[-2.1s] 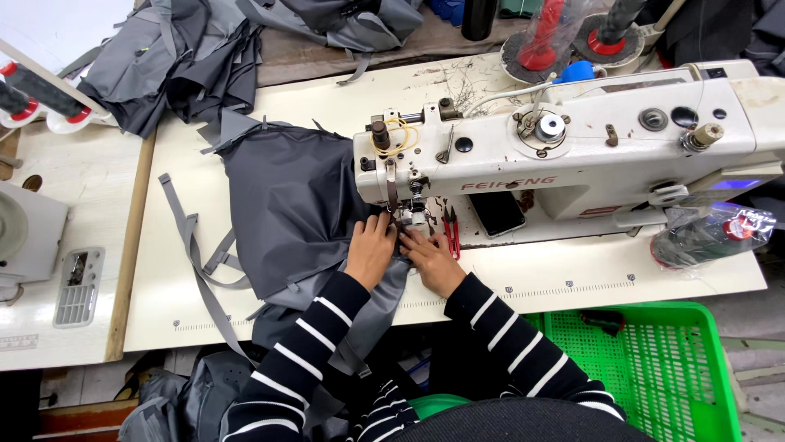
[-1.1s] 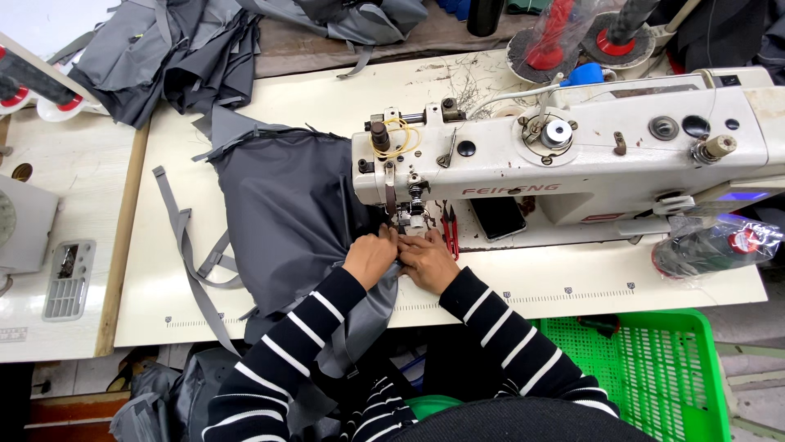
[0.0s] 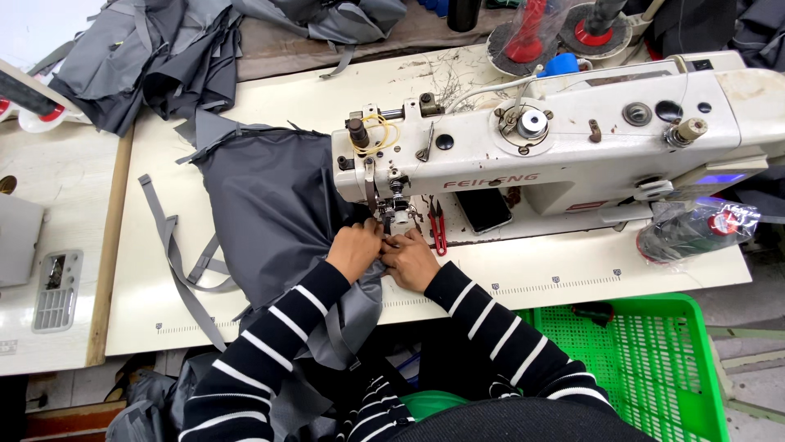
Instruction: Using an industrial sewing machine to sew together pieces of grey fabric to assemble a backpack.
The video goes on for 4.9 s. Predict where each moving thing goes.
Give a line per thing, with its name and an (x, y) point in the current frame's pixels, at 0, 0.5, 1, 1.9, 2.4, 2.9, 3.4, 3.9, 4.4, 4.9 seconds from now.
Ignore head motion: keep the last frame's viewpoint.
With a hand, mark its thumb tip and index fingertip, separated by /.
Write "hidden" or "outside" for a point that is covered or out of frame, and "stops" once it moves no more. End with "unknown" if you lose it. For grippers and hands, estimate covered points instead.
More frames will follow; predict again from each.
grey fabric backpack panel with straps: (280, 223) (277, 220) (280, 225) (292, 153) (277, 165) (272, 217) (268, 219) stops
left hand: (370, 231)/(370, 233) (377, 224)/(377, 218) (375, 223)/(370, 211) (375, 230)/(376, 211) (364, 207)/(365, 205) (362, 232)/(375, 223) (356, 228)/(369, 227) (356, 230)/(363, 229) (359, 231)/(372, 221) (369, 230)/(372, 224)
right hand: (386, 266)/(389, 264) (388, 261)/(388, 259) (388, 264)/(384, 261) (389, 232)/(391, 226) (383, 228)/(384, 229) (392, 235)/(379, 221) (374, 258)/(378, 247) (374, 251)/(376, 255) stops

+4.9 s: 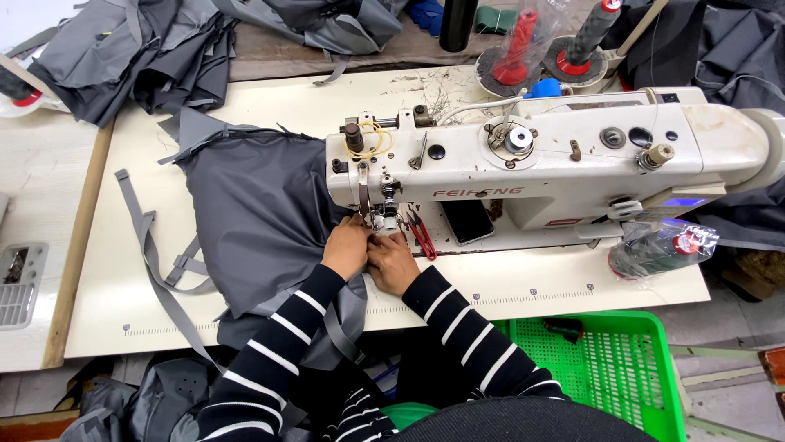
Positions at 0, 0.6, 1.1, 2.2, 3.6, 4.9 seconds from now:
left hand: (364, 241)/(366, 234) (370, 244)/(373, 234) (373, 245)/(372, 235) (333, 299)/(315, 280) (351, 247)/(358, 230) (357, 260)/(369, 240)
right hand: (369, 262)/(371, 265) (363, 274)/(363, 267) (554, 239)/(571, 223) (358, 316)/(364, 281) (357, 336)/(348, 331) (368, 279)/(378, 275)

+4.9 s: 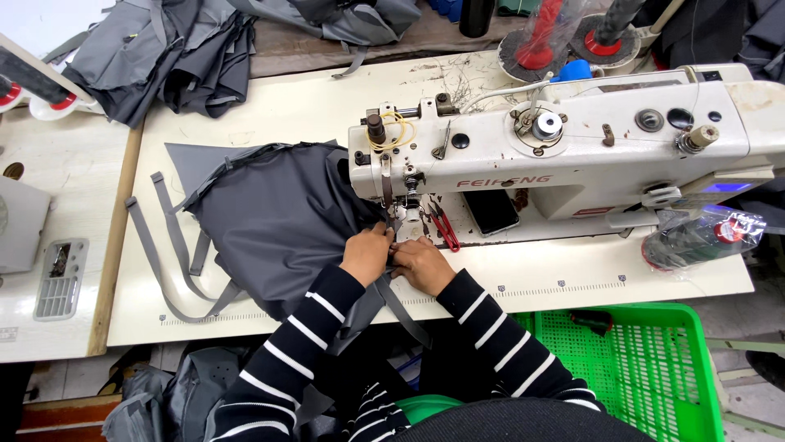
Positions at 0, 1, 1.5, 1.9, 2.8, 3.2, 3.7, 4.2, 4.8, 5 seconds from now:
grey fabric backpack panel with straps: (282, 227) (281, 221) (285, 217) (281, 215) (283, 215) (280, 218) (283, 209) (289, 215) (303, 225) (301, 226)
left hand: (379, 251)/(390, 231) (385, 228)/(384, 237) (383, 221)/(384, 225) (390, 219)/(386, 226) (384, 226)/(386, 225) (393, 254)/(391, 246) (328, 248)/(337, 244) (355, 287)/(335, 248) (371, 324)/(376, 310) (373, 350)/(368, 320)
right hand: (390, 270)/(399, 265) (388, 260)/(396, 259) (401, 262)/(404, 255) (587, 219)/(603, 202) (579, 230)/(598, 205) (512, 238)/(509, 222) (395, 289)/(394, 266) (386, 290)/(384, 269) (357, 385)/(340, 376) (385, 338)/(382, 344)

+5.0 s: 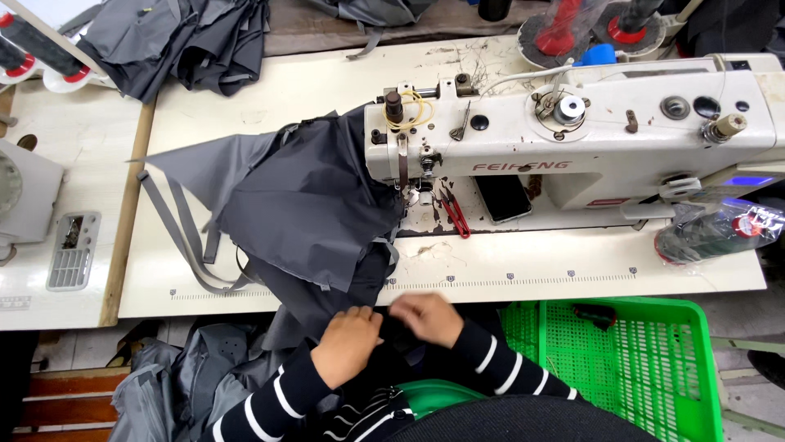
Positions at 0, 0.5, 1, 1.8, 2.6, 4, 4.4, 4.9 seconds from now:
left hand: (376, 340)/(372, 311) (376, 221)/(376, 216) (401, 228)/(388, 228) (392, 210)/(383, 214) (392, 210)/(389, 213) (393, 219)/(392, 217) (399, 229)/(400, 224) (399, 227)/(398, 219)
right hand: (389, 328)/(386, 334) (397, 255)/(389, 260) (400, 259)/(399, 265) (403, 254)/(397, 260) (407, 253)/(400, 243) (390, 258)/(388, 260) (402, 262)/(401, 267) (402, 263)/(397, 265)

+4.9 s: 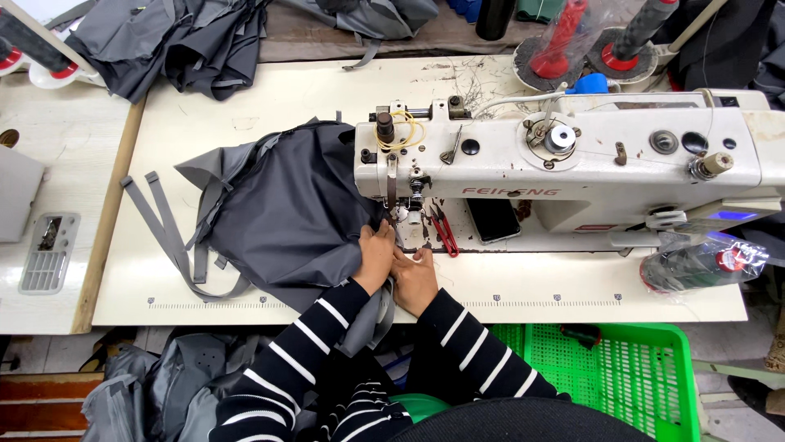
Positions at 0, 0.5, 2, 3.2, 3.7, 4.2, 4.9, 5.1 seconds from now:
grey fabric backpack panel with straps: (292, 214) (298, 216) (295, 209) (302, 205) (309, 210) stops
left hand: (393, 235)/(392, 227) (396, 226)/(396, 216) (401, 249)/(395, 234) (363, 256)/(372, 221) (352, 305)/(332, 250) (298, 272)/(300, 242) (388, 254)/(382, 249) (401, 261)/(403, 257)
right hand: (395, 273)/(389, 275) (393, 269)/(393, 273) (392, 273)/(387, 272) (385, 280)/(383, 279) (380, 272)/(381, 279) (381, 288)/(384, 295) (395, 308)/(392, 313) (394, 312)/(391, 311)

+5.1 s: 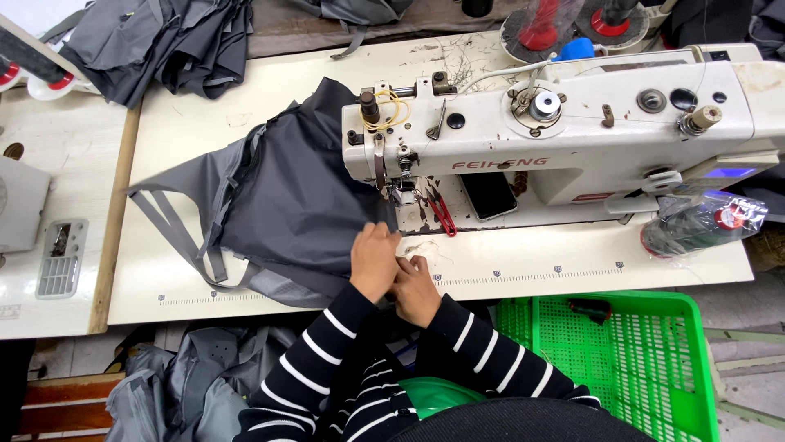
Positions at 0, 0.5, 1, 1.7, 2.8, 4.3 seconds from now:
grey fabric backpack panel with straps: (300, 196) (301, 197) (288, 187) (294, 180) stops
left hand: (394, 240)/(396, 236) (381, 248)/(384, 245) (381, 240)/(388, 229) (385, 240)/(394, 220) (386, 223)/(393, 211) (386, 250)/(390, 242)
right hand: (390, 291)/(387, 290) (388, 288)/(383, 291) (381, 279)/(382, 276) (382, 269)/(382, 264) (590, 212)/(589, 206) (384, 266)/(387, 267)

